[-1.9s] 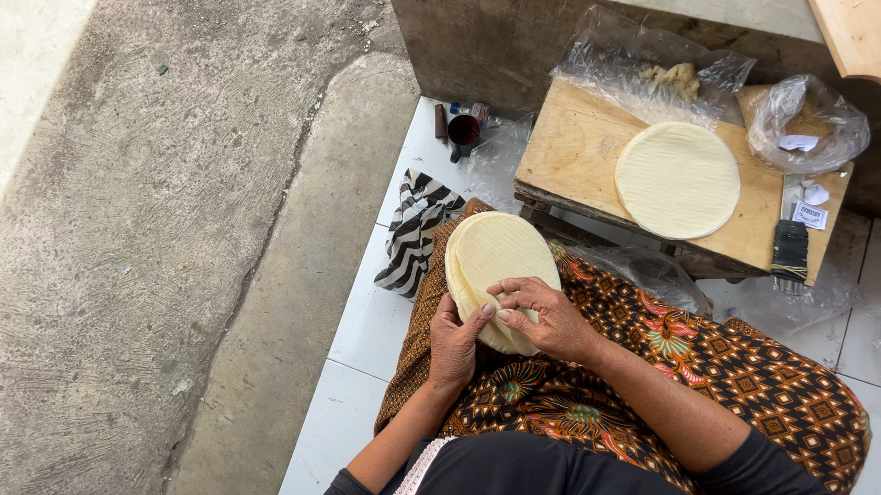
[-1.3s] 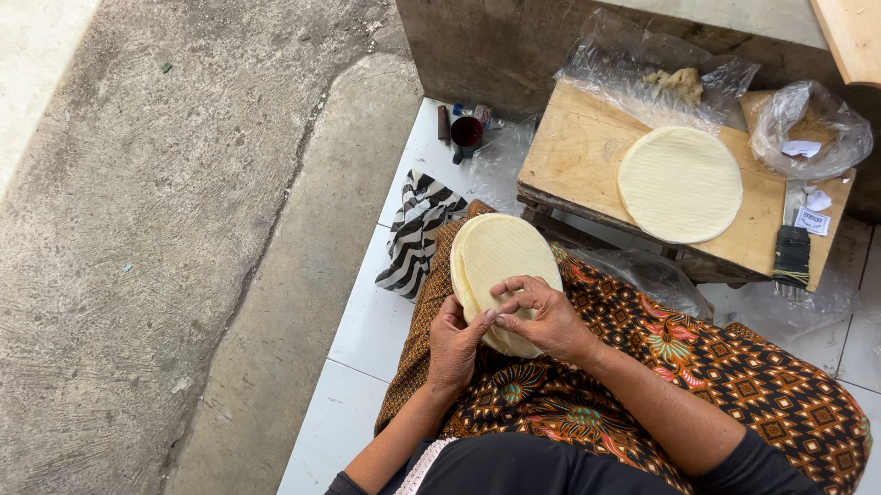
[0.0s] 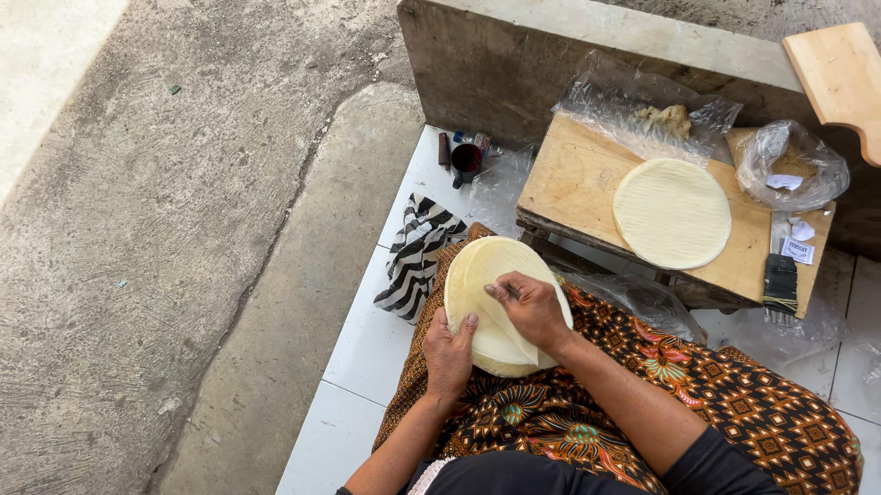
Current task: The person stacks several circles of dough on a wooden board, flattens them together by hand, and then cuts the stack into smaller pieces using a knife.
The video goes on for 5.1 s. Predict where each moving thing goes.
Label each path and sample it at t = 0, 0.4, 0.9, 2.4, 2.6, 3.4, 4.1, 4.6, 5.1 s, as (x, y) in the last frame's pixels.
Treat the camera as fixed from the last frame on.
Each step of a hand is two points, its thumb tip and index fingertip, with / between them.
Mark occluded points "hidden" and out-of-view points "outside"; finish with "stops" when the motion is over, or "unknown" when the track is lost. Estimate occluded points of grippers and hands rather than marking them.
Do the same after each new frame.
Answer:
stack of round dough sheets: (504, 305) (493, 312) (489, 314) (493, 307) (497, 293) (490, 298) (494, 296) (496, 297) (506, 285)
thin round dough sheet: (509, 296) (511, 290) (566, 264) (670, 207) (671, 195) (671, 195) (671, 195) hidden hidden
thin round dough sheet: hidden hidden (496, 320) (512, 295) (508, 281) (554, 258) (714, 145) (670, 197) (676, 189)
thin round dough sheet: hidden hidden hidden hidden hidden (490, 298) (494, 296) (496, 297) (506, 285)
left hand: (473, 314)/(469, 312) (460, 317)/(458, 308) (456, 320)/(453, 300) (461, 313)/(457, 300) (465, 304)/(460, 294) (461, 306)/(463, 295) (464, 309)/(463, 298) (463, 311)/(462, 298) (455, 300)/(471, 285)
right hand: (488, 291)/(494, 291) (556, 238)/(559, 246) (656, 198)/(657, 207) (642, 254)/(649, 237) (547, 293)/(552, 277) (607, 240)/(579, 242) (695, 170)/(689, 167) (644, 240)/(643, 220) (533, 298)/(538, 275)

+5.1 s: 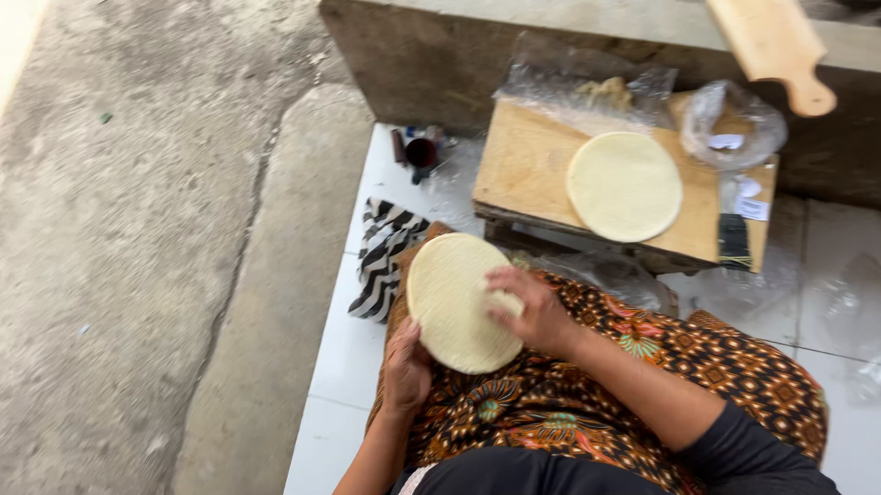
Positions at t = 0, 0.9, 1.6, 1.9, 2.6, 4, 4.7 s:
thin round dough sheet: (464, 302) (452, 292) (450, 294) (450, 298) (448, 299) (696, 140) (615, 181)
left hand: (413, 325)/(429, 306) (424, 326)/(436, 305) (424, 327)/(435, 312) (421, 326)/(434, 311) (434, 334)/(438, 317) (411, 324)/(410, 308) (413, 325)/(410, 308)
right hand: (492, 313)/(494, 290) (444, 355)/(453, 330) (446, 352)/(451, 336) (448, 344)/(452, 335) (457, 336)/(464, 331) (703, 126)/(709, 122) (606, 225)/(602, 213)

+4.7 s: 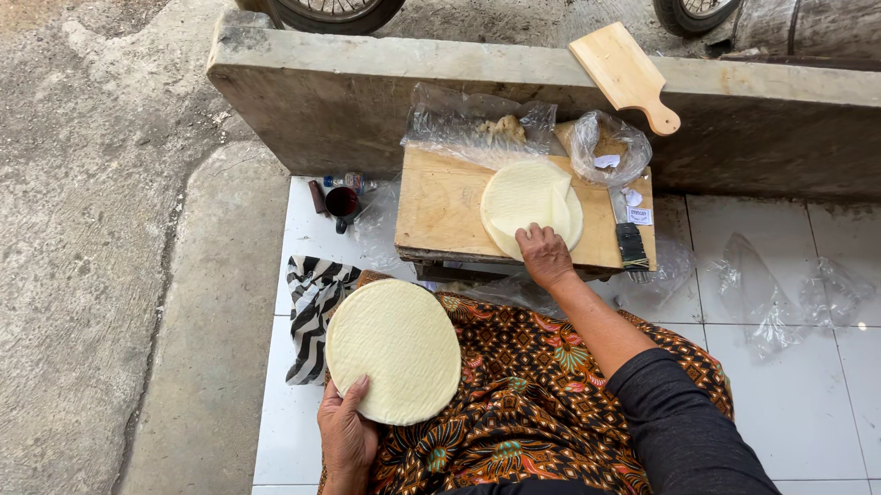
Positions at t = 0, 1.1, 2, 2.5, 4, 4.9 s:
stack of round dough sheets: (394, 351) (405, 334) stops
thin round dough sheet: (394, 351) (408, 339) (382, 342) stops
left hand: (360, 380)/(355, 362) (368, 378)/(371, 350) (382, 377)/(372, 347) (377, 381)/(376, 353) (381, 378)/(385, 353) (389, 369)/(387, 359)
right hand: (531, 245)/(526, 234) (401, 404)/(406, 370) (400, 385)/(395, 377) (406, 376)/(402, 374) (395, 384)/(395, 376) (407, 344)/(405, 345)

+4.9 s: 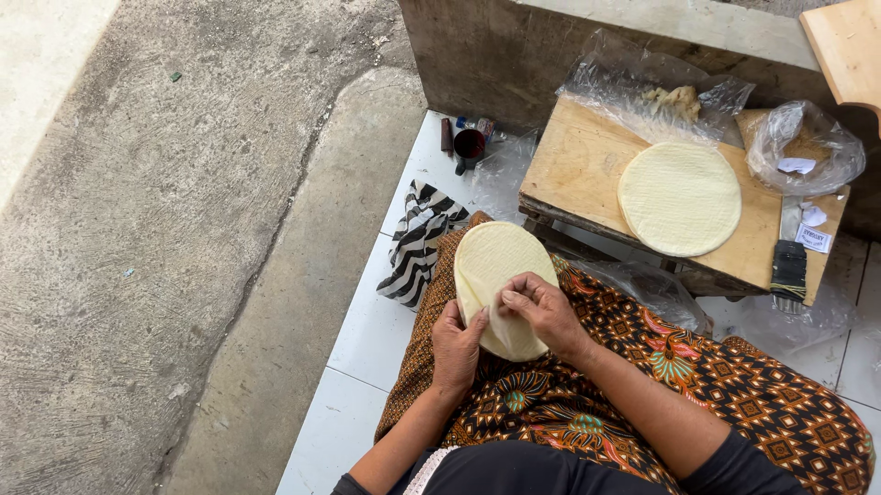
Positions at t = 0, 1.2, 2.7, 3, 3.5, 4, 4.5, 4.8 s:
stack of round dough sheets: (505, 283) (481, 295) (496, 287) (508, 262) (500, 269) (503, 280) (488, 288) (486, 287)
thin round dough sheet: (505, 279) (718, 198) (679, 186) stops
thin round dough sheet: hidden (490, 292) (514, 281) (517, 257) (506, 264) (510, 273) (619, 235) (789, 101)
left hand: (485, 312)/(482, 303) (442, 302)/(443, 286) (462, 304)/(462, 284) (465, 296)/(478, 277) (480, 302)/(477, 283) (482, 302)/(480, 287) (443, 299)/(438, 282) (453, 296)/(450, 279)
right hand: (508, 295)/(504, 295) (747, 171)/(757, 158) (633, 239)/(640, 229) (485, 319)/(496, 291) (502, 299)/(493, 298) (512, 285)/(506, 286) (687, 196)/(683, 199) (745, 144)/(759, 139)

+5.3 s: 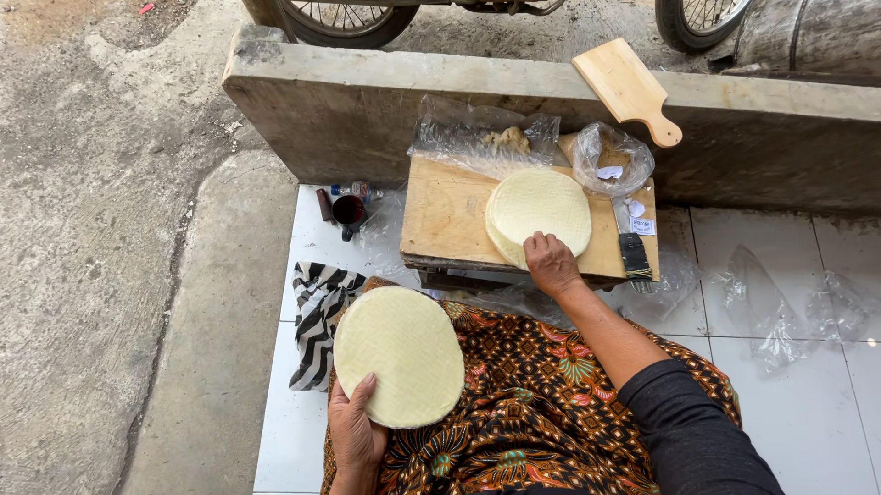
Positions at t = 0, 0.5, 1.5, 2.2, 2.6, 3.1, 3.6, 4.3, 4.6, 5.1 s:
stack of round dough sheets: (398, 357) (404, 352) (409, 336) (407, 338) (409, 338) (412, 343) (397, 360) (392, 358) (392, 359) (405, 352)
thin round dough sheet: (398, 357) (405, 354) (402, 342) (397, 345) (401, 350) (405, 347) (469, 311) (540, 212) stops
thin round dough sheet: hidden hidden hidden hidden hidden hidden (389, 366) (389, 361) (390, 361) (407, 355)
left hand: (366, 376)/(360, 359) (372, 375)/(370, 357) (400, 382)/(396, 361) (392, 384)/(394, 361) (392, 382)/(392, 366) (380, 387)/(378, 378) (338, 383)/(341, 370) (347, 385)/(346, 374) (347, 386)/(346, 377) (373, 378)/(378, 365)
right hand: (539, 251)/(536, 247) (518, 263)/(523, 255) (413, 378)/(408, 376) (413, 384)/(407, 379) (420, 366)/(417, 370) (428, 337)/(430, 339) (517, 263)/(517, 263) (532, 246)/(527, 243) (533, 254)/(529, 250) (433, 356)/(439, 338)

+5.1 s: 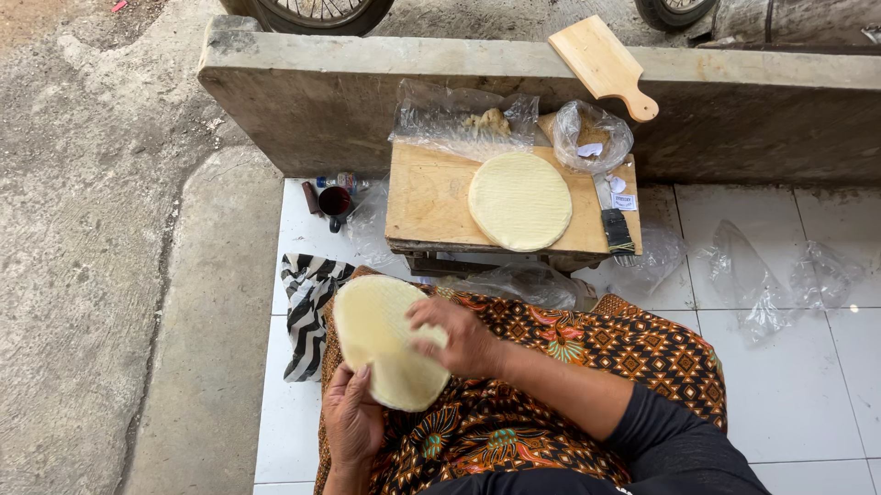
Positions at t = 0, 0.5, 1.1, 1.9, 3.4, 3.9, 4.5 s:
stack of round dough sheets: (390, 341) (392, 326) (386, 329) (392, 342) (386, 338) (403, 312) (395, 320)
thin round dough sheet: (390, 341) (383, 331) (374, 334) (500, 237) (523, 197) stops
left hand: (360, 368)/(365, 356) (375, 358)/(389, 349) (388, 363)/(376, 354) (350, 371)/(346, 355) (357, 365)/(345, 340) (377, 351)/(400, 338) (401, 359)/(395, 347)
right hand: (417, 342)/(422, 325) (400, 367)/(397, 351) (396, 359)/(392, 357) (546, 185)/(543, 187) (516, 247)/(515, 222) (414, 360)/(419, 343) (418, 359)/(408, 360)

